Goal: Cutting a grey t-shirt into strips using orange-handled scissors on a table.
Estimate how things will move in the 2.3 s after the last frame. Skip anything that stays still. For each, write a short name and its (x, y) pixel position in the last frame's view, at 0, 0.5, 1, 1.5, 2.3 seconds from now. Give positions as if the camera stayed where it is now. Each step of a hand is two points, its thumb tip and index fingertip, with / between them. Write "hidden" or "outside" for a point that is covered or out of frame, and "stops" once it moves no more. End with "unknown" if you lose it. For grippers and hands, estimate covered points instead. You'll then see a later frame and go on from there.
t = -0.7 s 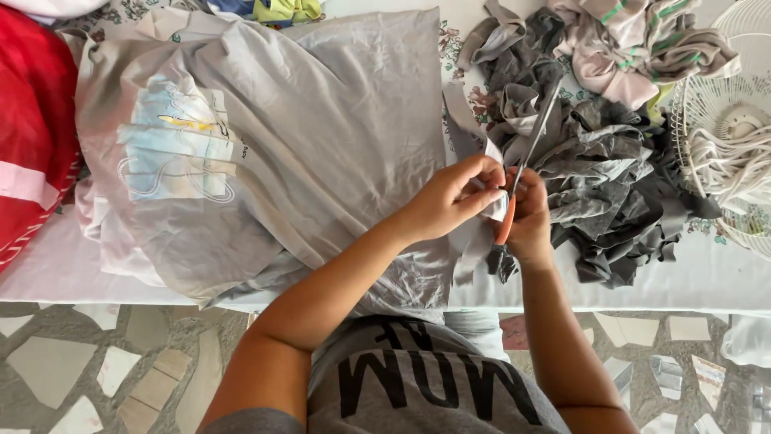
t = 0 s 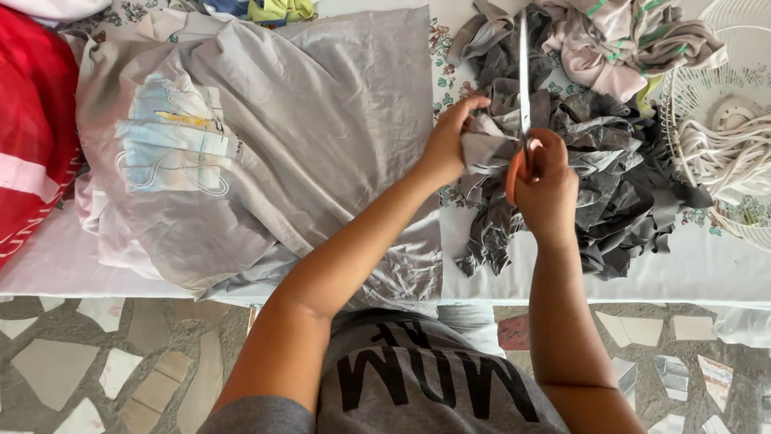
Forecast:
orange-handled scissors: (525, 130) (459, 175) (398, 124) (390, 54) (354, 68)
grey printed t-shirt: (271, 153) (271, 153) (274, 161) (277, 144) (256, 134)
left hand: (483, 146)/(484, 102) (408, 210)/(401, 168) (369, 153)/(344, 114) (365, 80)/(333, 48) (342, 112)/(314, 74)
right hand: (519, 161)/(531, 135) (459, 199)/(464, 178) (420, 157)/(424, 121) (420, 89)/(414, 52) (379, 103)/(377, 64)

